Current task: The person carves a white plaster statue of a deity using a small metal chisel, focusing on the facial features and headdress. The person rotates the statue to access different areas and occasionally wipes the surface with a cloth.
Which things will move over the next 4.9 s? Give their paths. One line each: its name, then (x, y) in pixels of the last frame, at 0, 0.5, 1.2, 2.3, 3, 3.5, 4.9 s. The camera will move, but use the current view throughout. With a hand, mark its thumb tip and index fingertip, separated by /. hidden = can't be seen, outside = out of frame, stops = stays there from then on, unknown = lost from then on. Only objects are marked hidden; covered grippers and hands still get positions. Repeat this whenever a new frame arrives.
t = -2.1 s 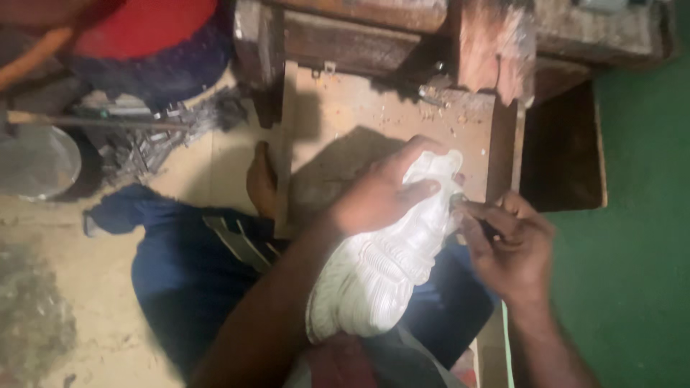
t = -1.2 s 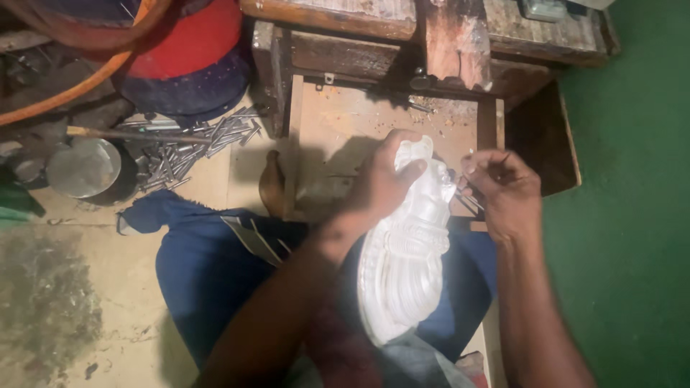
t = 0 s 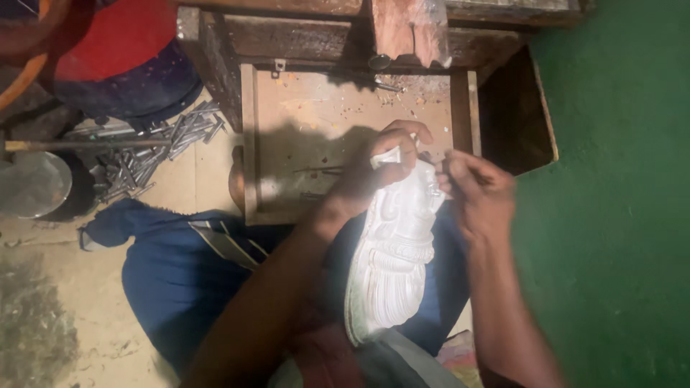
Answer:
small metal chisel: (444, 166) (459, 188) (465, 184) (459, 187) (458, 195) (457, 188) (458, 190)
right hand: (451, 162)/(450, 152) (454, 193)/(455, 190) (448, 196)/(452, 185) (452, 209)/(446, 184) (453, 205)/(436, 193) stops

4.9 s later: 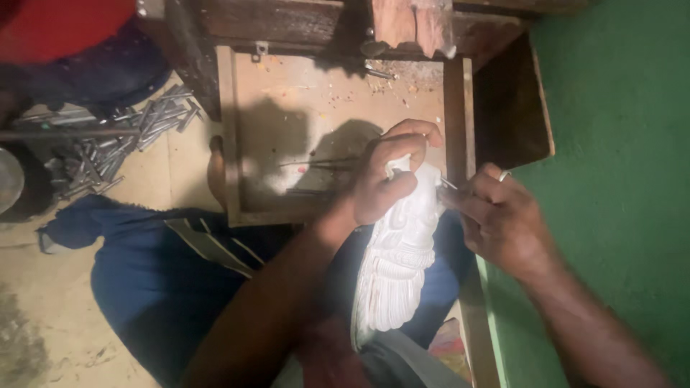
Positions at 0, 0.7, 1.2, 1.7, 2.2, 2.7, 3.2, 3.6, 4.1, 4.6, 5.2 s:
white deity statue: (397, 250) (377, 235) (304, 230) (295, 240) (298, 230) (284, 220) (284, 218) (289, 220) (294, 218) (293, 220) (299, 215)
small metal chisel: (456, 189) (472, 170) (405, 165) (380, 156) (364, 147) (379, 158) (359, 148) (348, 143) (341, 139) (334, 137) (338, 133)
left hand: (408, 180)/(405, 169) (363, 161)/(367, 158) (316, 134)/(314, 136) (325, 142)/(337, 139) (339, 116)/(341, 98) (305, 113)/(309, 106) (303, 112)/(306, 101) (309, 113)/(309, 101) (313, 118)/(316, 103) (313, 116)/(315, 104) (320, 112)/(319, 99)
right hand: (455, 204)/(438, 193) (470, 164)/(470, 156) (392, 174)/(389, 167) (374, 166)/(372, 160) (364, 165)/(362, 156) (383, 141)/(380, 140) (358, 129)/(356, 130) (353, 149)/(351, 138) (343, 148)/(353, 145) (340, 148)/(350, 145) (348, 147)/(352, 144)

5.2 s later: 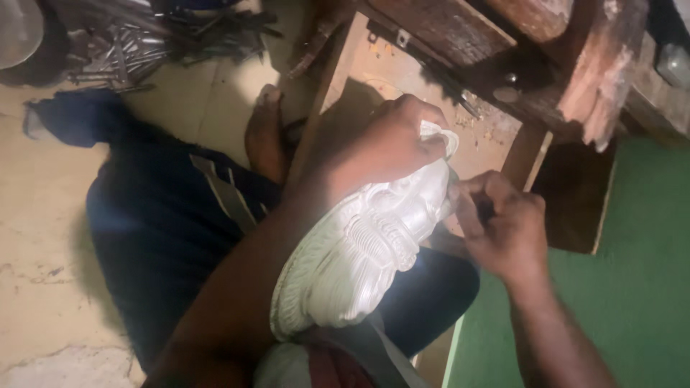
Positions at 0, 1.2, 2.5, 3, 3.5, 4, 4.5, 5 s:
white deity statue: (364, 235) (365, 248) (359, 240) (358, 246) (355, 249) (365, 250) (373, 259) (376, 260)
small metal chisel: (455, 181) (460, 197) (460, 191) (457, 194) (483, 246) (492, 231) (506, 230) (510, 236)
left hand: (444, 149)/(441, 132) (449, 147)/(443, 131) (439, 150)/(433, 133) (448, 157)/(445, 139) (449, 153)/(447, 141) (455, 156)/(454, 143) (458, 162)/(462, 145) (473, 163)/(476, 145)
right hand: (460, 201)/(464, 199) (457, 205)/(465, 199) (460, 209)/(462, 197) (460, 207)/(468, 196) (484, 222)/(484, 210) (508, 212)/(518, 209) (509, 206)/(512, 193) (515, 212)/(516, 195)

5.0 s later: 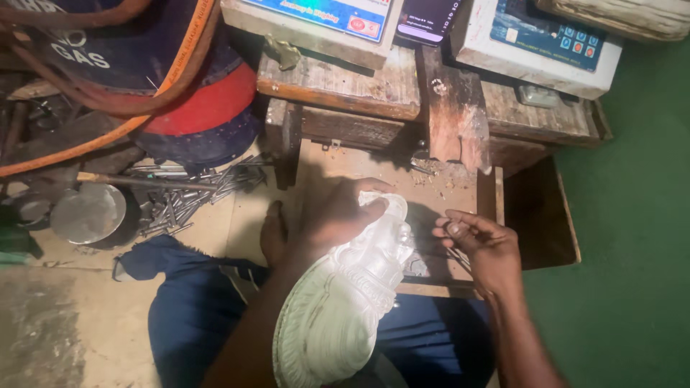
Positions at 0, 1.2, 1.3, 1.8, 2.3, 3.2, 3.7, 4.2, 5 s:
white deity statue: (347, 291) (343, 294) (341, 295) (345, 297) (349, 297) (355, 299) (365, 307) stops
small metal chisel: (457, 248) (450, 235) (450, 234) (448, 238) (458, 242) (455, 247) (433, 243) stops
left hand: (384, 204)/(389, 193) (383, 205)/(388, 195) (385, 204)/(390, 195) (384, 208)/(390, 197) (392, 206)/(397, 196) (398, 208)/(401, 195) (412, 220)/(409, 205) stops
right hand: (451, 228)/(448, 216) (444, 240)/(453, 215) (446, 237)/(450, 219) (450, 237)/(445, 229) (448, 248)/(446, 226) (442, 252)/(445, 237) (446, 252)/(443, 241) (434, 261)/(434, 249) (426, 255)/(426, 243)

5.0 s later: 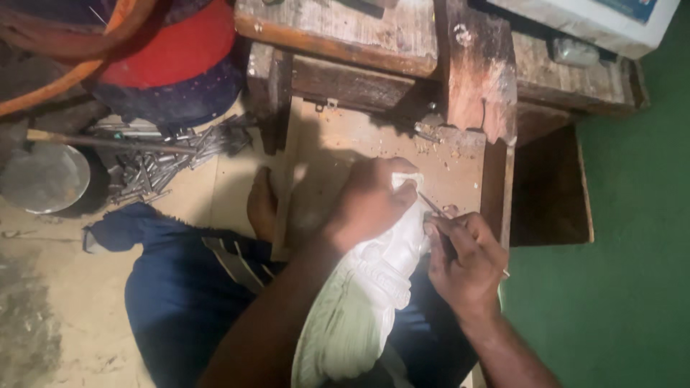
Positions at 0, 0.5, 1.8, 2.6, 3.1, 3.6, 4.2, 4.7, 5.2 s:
white deity statue: (364, 282) (357, 279) (344, 270) (349, 273) (348, 273) (351, 273) (354, 279) stops
small metal chisel: (444, 217) (444, 212) (452, 218) (455, 210) (468, 210) (445, 196) (446, 220) stops
left hand: (416, 183)/(416, 169) (411, 181)/(412, 169) (393, 172)/(398, 164) (401, 177)/(405, 166) (399, 176)/(404, 167) (404, 180)/(409, 172) (413, 176)/(412, 168) (406, 178)/(407, 168) (405, 176)/(403, 165)
right hand: (433, 228)/(435, 216) (432, 241)/(429, 226) (464, 198)/(458, 195) (465, 202)/(457, 193) (456, 212)/(457, 199) (439, 189)/(444, 177) (451, 227)/(453, 219) (447, 229)/(452, 217) (441, 230)/(441, 220)

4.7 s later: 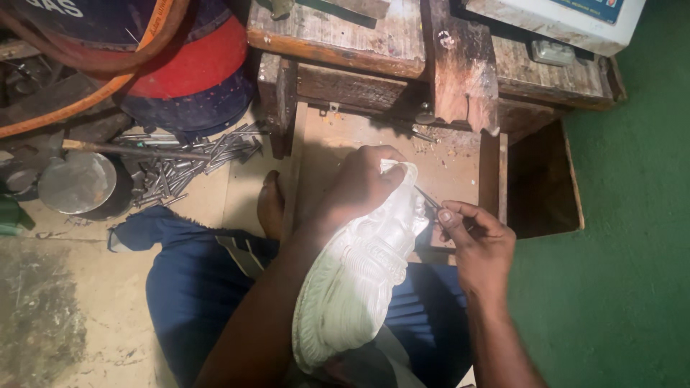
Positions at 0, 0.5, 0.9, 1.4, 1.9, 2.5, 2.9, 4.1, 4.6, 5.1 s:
small metal chisel: (440, 209) (438, 205) (441, 203) (435, 206) (436, 205) (428, 198) (432, 201) (437, 197) (427, 195) (431, 197)
right hand: (440, 215)/(445, 204) (435, 216)/(434, 207) (438, 211)/(441, 196) (439, 222)/(437, 214) (435, 222)/(435, 222) (428, 214)/(426, 211) (427, 207)/(431, 210) (439, 213)/(437, 213) (429, 210)/(428, 212) (427, 208)/(428, 212)

